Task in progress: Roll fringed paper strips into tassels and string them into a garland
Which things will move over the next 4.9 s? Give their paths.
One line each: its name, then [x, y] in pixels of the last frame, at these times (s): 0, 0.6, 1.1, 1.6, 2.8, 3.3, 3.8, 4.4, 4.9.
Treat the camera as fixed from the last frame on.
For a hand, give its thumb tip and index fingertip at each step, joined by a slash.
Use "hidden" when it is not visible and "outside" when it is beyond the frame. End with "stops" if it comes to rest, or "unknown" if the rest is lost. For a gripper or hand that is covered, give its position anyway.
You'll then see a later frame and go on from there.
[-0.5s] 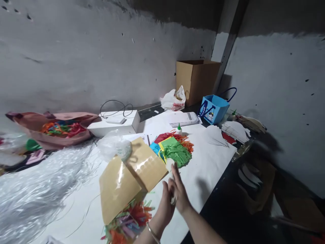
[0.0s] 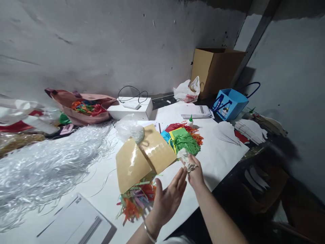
crumpled white cloth: [186, 161] [193, 167] [196, 172] [182, 213] [166, 191] [177, 207] [178, 177] [208, 170] [217, 153]
flat white box printed with tassel garlands: [76, 224] [76, 224] [76, 224] [76, 224] [76, 224] [76, 224] [76, 224] [76, 224] outside
left hand: [159, 175]/[183, 167] [157, 204]/[177, 174] [162, 216]/[170, 175] [164, 199]/[163, 170] [163, 185]/[162, 182] [173, 198]/[177, 206] [173, 191]/[180, 182] [172, 201]/[177, 191] outside/[86, 239]
right hand: [189, 157]/[183, 152] [188, 161]/[182, 168] [194, 158]/[188, 166] [176, 168]/[171, 187] [170, 176]/[178, 170] unknown

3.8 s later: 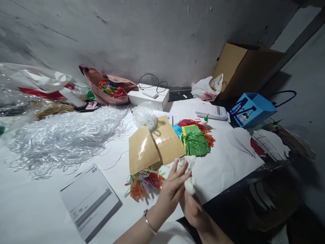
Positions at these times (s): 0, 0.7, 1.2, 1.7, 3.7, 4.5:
crumpled white cloth: [189, 174] [216, 173] [228, 158] stops
flat white box printed with tassel garlands: [91, 202] [91, 202] [74, 203] outside outside outside
bunch of multicolored paper tassels: [145, 184] [145, 184] [145, 184] [137, 189] outside [87, 242]
left hand: [184, 187]/[192, 179] [181, 195]/[185, 186] [99, 220]/[96, 205] outside/[43, 238] [29, 236]/[48, 218] [30, 237]/[38, 230]
right hand: [192, 213]/[178, 169] [220, 164]/[217, 157] [167, 186]/[168, 173] [117, 186]/[128, 175] outside outside

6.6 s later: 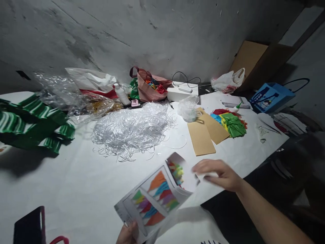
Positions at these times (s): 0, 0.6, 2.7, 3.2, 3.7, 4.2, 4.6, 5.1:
flat white box printed with tassel garlands: [155, 197] [170, 184] hidden [177, 194] [174, 201] [175, 197] stops
bunch of multicolored paper tassels: [176, 172] [169, 175] hidden hidden [168, 195] [174, 187] [173, 186] hidden
left hand: [137, 219]/[142, 200] [167, 200]/[160, 186] unknown

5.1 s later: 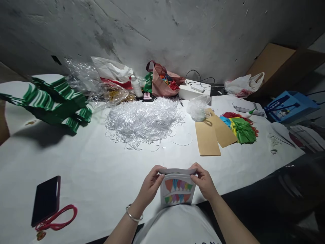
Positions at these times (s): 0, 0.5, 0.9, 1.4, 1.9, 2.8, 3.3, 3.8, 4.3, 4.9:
left hand: [163, 174]/[164, 171] [165, 176]/[168, 174] [164, 176]/[168, 176] [167, 176]/[168, 175] [169, 177]/[171, 176] [174, 183]/[176, 181] [172, 176]/[174, 174] [173, 177]/[176, 174] [173, 177]/[176, 174] [176, 183]/[172, 168]
right hand: [190, 176]/[190, 171] [188, 179]/[185, 171] [192, 176]/[188, 172] [193, 181]/[186, 170] [192, 179]/[187, 175] [192, 176]/[188, 177] [190, 178]/[186, 175] [188, 178]/[181, 173] [187, 176]/[181, 174] [178, 183]/[171, 184]

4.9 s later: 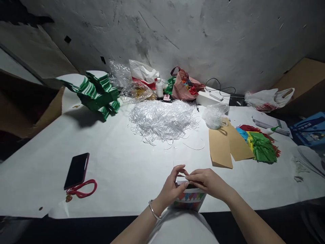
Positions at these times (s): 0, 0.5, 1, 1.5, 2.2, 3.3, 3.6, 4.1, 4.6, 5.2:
flat white box printed with tassel garlands: [189, 195] [189, 194] [200, 194] [201, 195] [192, 192] [182, 180] [183, 182] [198, 176] [213, 172] [219, 163]
glossy tan sticker sheet: [220, 148] [220, 148] [220, 148] [220, 148] [220, 148] [220, 148] [220, 148] [220, 148] [219, 147] [228, 142]
left hand: [188, 182]/[185, 167] [184, 177]/[186, 173] [197, 185]/[203, 187] [198, 184]/[205, 186] [188, 174]/[193, 172] [176, 155]/[175, 156] [179, 159]/[180, 159] [195, 152]/[191, 157] [219, 154]/[215, 158] [227, 150]/[222, 157]
right hand: [190, 182]/[183, 183] [203, 181]/[195, 181] [208, 182]/[201, 178] [208, 181]/[201, 178] [205, 181]/[202, 173] [170, 186]/[174, 169] [183, 170]/[186, 158] [208, 163]/[207, 160] [233, 157]/[232, 159] [229, 158]/[226, 155]

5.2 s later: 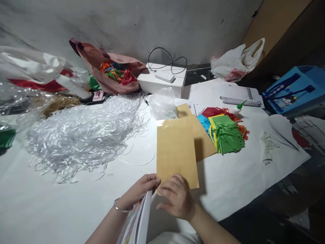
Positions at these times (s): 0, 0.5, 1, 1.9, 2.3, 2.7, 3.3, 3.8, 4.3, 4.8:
flat white box printed with tassel garlands: [138, 220] outside outside outside outside outside [129, 231] outside outside outside
glossy tan sticker sheet: [176, 153] [170, 159] [174, 162] [169, 163] [170, 162] [169, 160] [168, 155] stops
left hand: [163, 180]/[159, 189] [155, 188]/[156, 197] [157, 194]/[160, 169] [162, 191]/[167, 189] [161, 189]/[166, 188] [160, 186]/[164, 183] [141, 174]/[144, 179] [112, 211]/[120, 216] [103, 238]/[111, 235] [104, 235]/[111, 232]
right hand: [160, 199]/[160, 191] [159, 200]/[156, 192] [164, 191]/[162, 190] [167, 190]/[165, 193] [167, 189]/[165, 195] [167, 195]/[161, 201] [159, 202]/[163, 196] [127, 231]/[134, 226] outside [115, 238]/outside

